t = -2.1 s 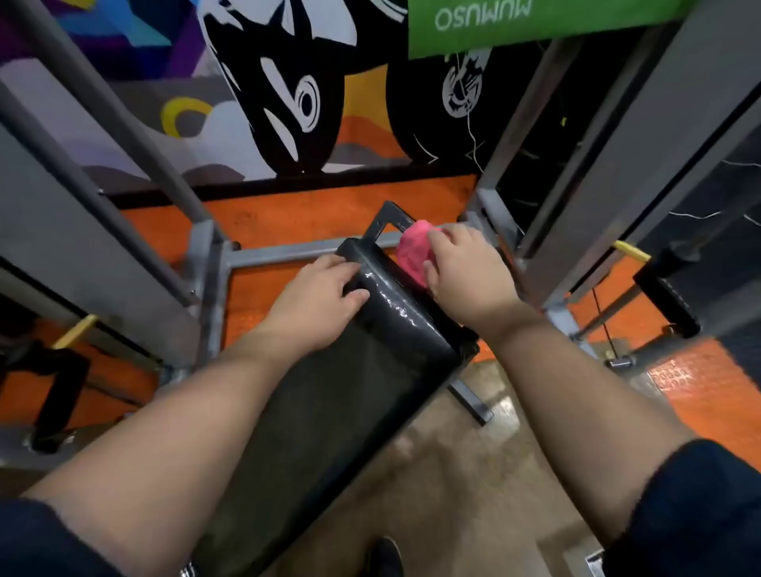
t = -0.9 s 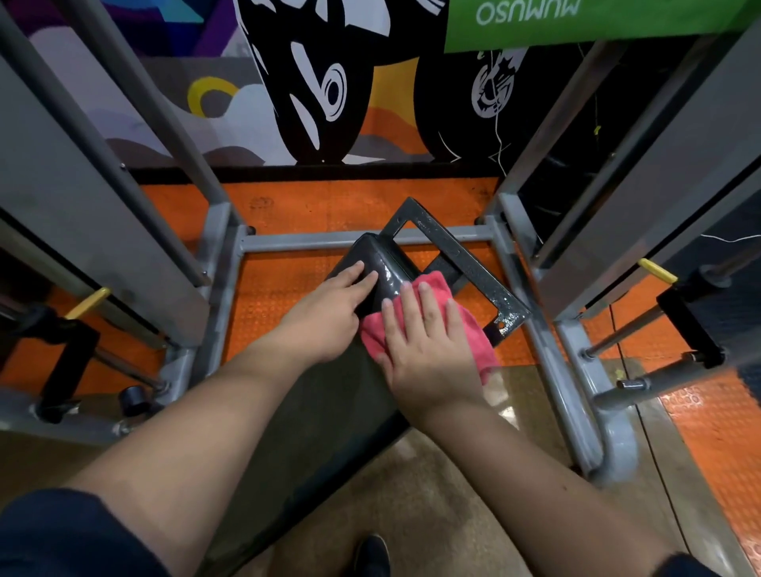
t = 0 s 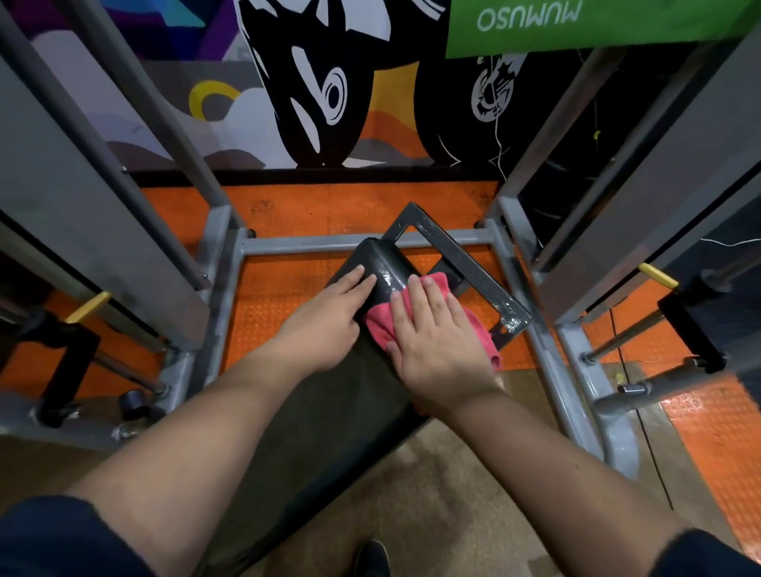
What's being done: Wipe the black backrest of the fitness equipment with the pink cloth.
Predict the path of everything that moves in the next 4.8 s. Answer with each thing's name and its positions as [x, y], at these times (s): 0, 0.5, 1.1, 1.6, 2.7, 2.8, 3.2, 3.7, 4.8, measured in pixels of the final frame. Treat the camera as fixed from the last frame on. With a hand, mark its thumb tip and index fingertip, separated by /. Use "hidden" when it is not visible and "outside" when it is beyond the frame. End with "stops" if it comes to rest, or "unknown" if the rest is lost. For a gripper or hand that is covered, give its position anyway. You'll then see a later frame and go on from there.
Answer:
pink cloth: [430, 327] [419, 317] [405, 310] [393, 296] [374, 271] [381, 275] [377, 275] [375, 264] [378, 291]
left hand: [350, 317]/[371, 267] [345, 326]/[347, 286] [341, 328]/[350, 287] [327, 326]/[333, 297] [308, 340]/[311, 314] [311, 344]/[314, 319] [323, 363]/[324, 331] [321, 378]/[322, 331] [313, 369]/[314, 335]
right hand: [392, 337]/[405, 297] [395, 337]/[401, 294] [386, 331]/[381, 283] [370, 315]/[363, 271] [354, 284]/[350, 247] [342, 294]/[339, 255] [347, 299]/[339, 265] [330, 283]/[330, 256] [338, 320]/[328, 286]

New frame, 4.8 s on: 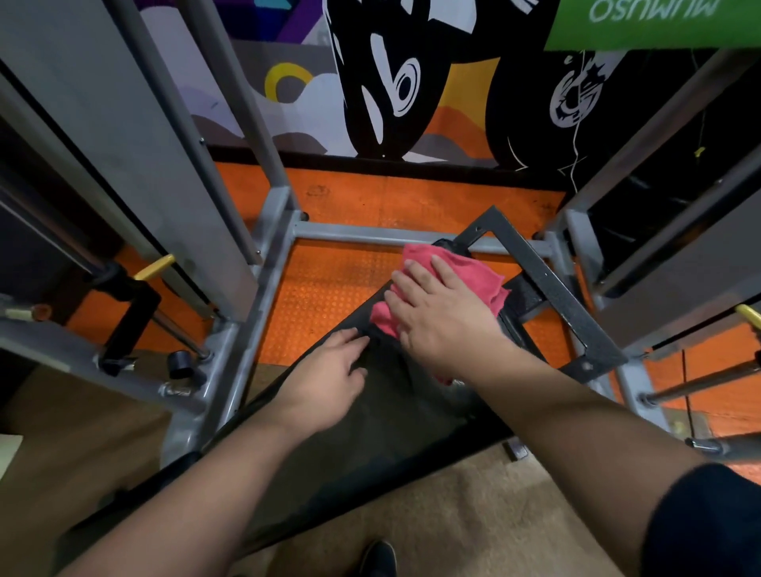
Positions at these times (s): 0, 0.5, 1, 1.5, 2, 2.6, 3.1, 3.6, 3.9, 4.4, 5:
pink cloth: [442, 294] [449, 289] [467, 323] [470, 360] [470, 381] [455, 405] [452, 399] [442, 396] [436, 396] [420, 411] [409, 386]
left hand: [361, 364]/[366, 330] [369, 364]/[370, 333] [365, 372]/[369, 342] [365, 388]/[375, 356] [367, 402]/[374, 377] [352, 415]/[357, 394] [348, 416]/[351, 389] [334, 421]/[331, 379] [325, 424]/[322, 385] [318, 423]/[318, 392] [310, 411]/[309, 380]
right hand: [396, 318]/[388, 281] [398, 310]/[396, 266] [412, 348]/[409, 299] [396, 360]/[412, 313] [392, 370]/[419, 323] [385, 413]/[401, 359] [379, 409]/[388, 359] [371, 401]/[381, 350] [365, 403]/[376, 350] [358, 427]/[369, 362] [348, 399]/[356, 349]

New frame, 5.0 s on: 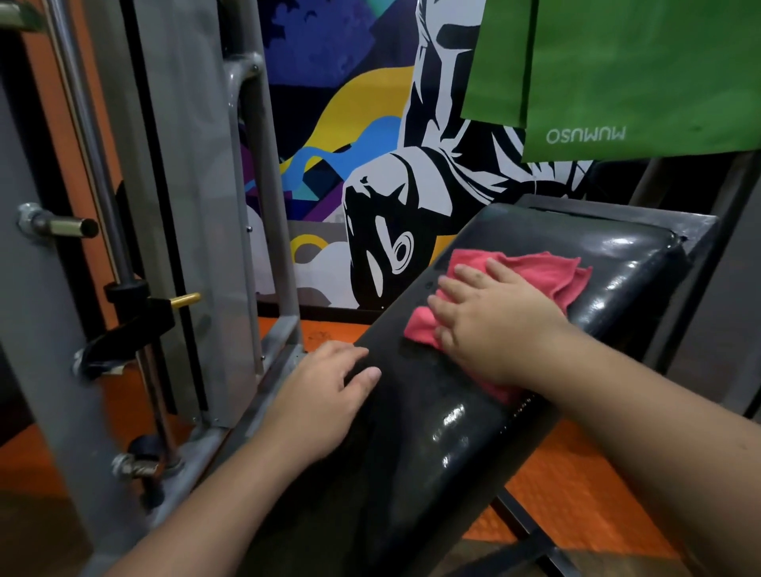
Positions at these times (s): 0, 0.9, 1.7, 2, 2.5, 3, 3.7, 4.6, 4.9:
pink cloth: [502, 297] [468, 290] [445, 302] [445, 295] [434, 288] [431, 292] [420, 307] [422, 332] [432, 331]
left hand: [373, 360]/[366, 338] [357, 363]/[353, 342] [354, 390]/[351, 368] [351, 394]/[351, 367] [324, 388]/[328, 371] [324, 406]/[325, 381] [329, 417]/[328, 385] [313, 424]/[313, 393] [308, 429]/[309, 395]
right hand: [430, 316]/[428, 285] [411, 310]/[407, 285] [387, 325]/[389, 301] [389, 318]/[393, 299] [368, 314]/[381, 299] [371, 317]/[381, 299] [355, 341]/[364, 317] [361, 366]/[362, 333] [373, 367]/[370, 331]

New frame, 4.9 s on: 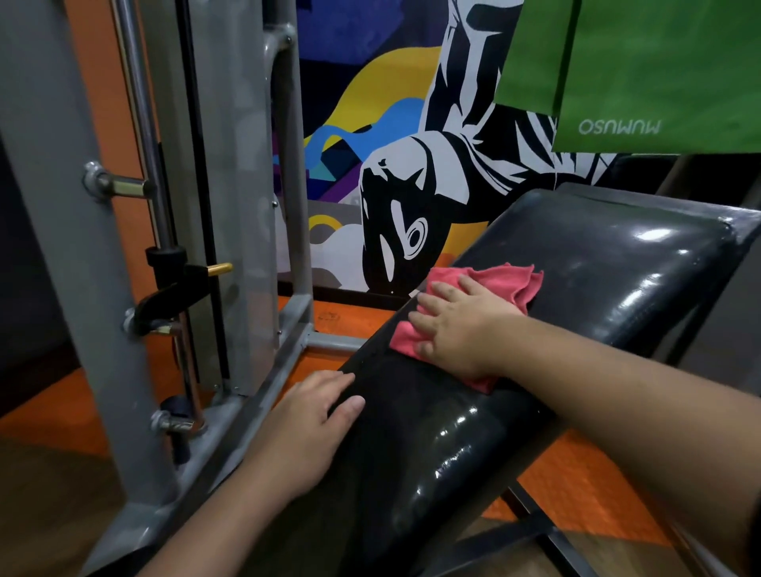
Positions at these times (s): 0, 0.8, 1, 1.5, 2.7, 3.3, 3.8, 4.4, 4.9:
pink cloth: [472, 307] [482, 309] [491, 307] [505, 309] [521, 333] [515, 346] [517, 370] [487, 376] [467, 384]
left hand: [357, 389]/[354, 360] [367, 398]/[362, 368] [371, 402]/[366, 370] [382, 402]/[377, 367] [374, 402]/[368, 370] [375, 401]/[367, 375] [378, 412]/[368, 381] [359, 416]/[360, 389] [351, 421]/[355, 387]
right hand: [416, 338]/[409, 305] [420, 336]/[415, 303] [432, 330]/[423, 297] [443, 333]/[432, 299] [451, 363]/[448, 305] [442, 381]/[435, 338] [458, 417]/[448, 371] [436, 422]/[428, 383] [420, 432]/[418, 399]

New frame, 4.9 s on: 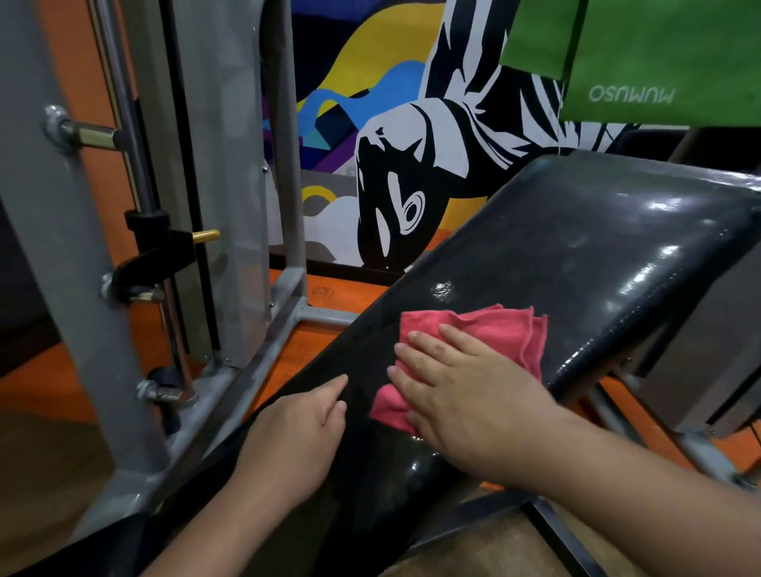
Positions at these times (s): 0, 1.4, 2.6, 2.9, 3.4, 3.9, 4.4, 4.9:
pink cloth: [464, 357] [428, 328] [408, 310] [401, 311] [403, 308] [391, 316] [385, 316] [385, 329]
left hand: [342, 393]/[347, 359] [333, 409]/[347, 371] [332, 410]/[344, 373] [331, 410]/[344, 372] [336, 405]/[339, 370] [334, 405]/[332, 372] [302, 419]/[297, 387] [299, 418]/[300, 392]
right hand: [413, 405]/[412, 371] [366, 370]/[358, 327] [350, 339]/[351, 310] [342, 339]/[345, 315] [344, 331]/[349, 315] [334, 341]/[341, 328] [328, 341]/[333, 327] [329, 352]/[331, 332]

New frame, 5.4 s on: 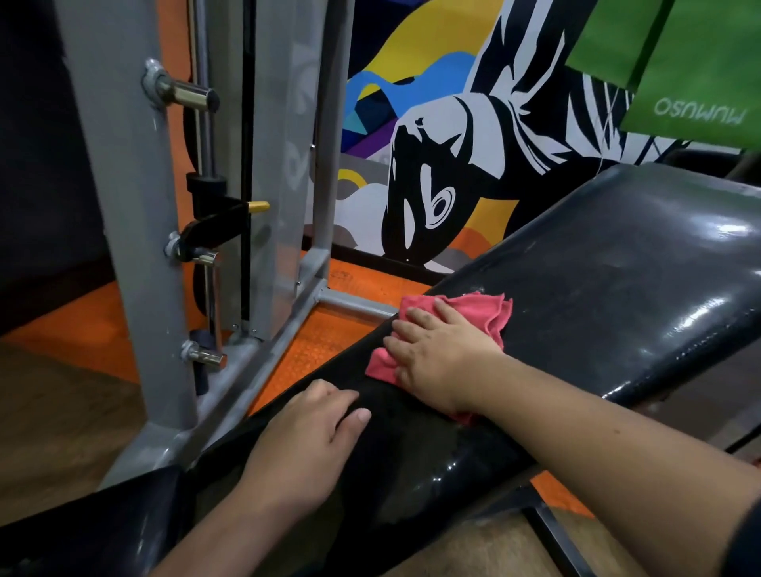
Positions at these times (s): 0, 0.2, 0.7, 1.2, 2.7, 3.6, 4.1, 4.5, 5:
pink cloth: [445, 337] [440, 334] [447, 340] [460, 356] [476, 369] [489, 380] [487, 417] [478, 404] [469, 433]
left hand: [365, 401]/[363, 378] [371, 402]/[367, 380] [364, 403]/[361, 396] [375, 411]/[370, 390] [371, 410]/[363, 388] [372, 427]/[362, 401] [373, 424]/[362, 400] [364, 436]/[357, 407] [359, 435]/[351, 411]
right hand: [392, 357]/[384, 328] [388, 360]/[377, 327] [392, 361]/[382, 328] [404, 381]/[390, 344] [411, 398]/[402, 352] [423, 418]/[415, 369] [435, 466]/[424, 412] [416, 445]/[407, 391] [422, 486]/[410, 436]

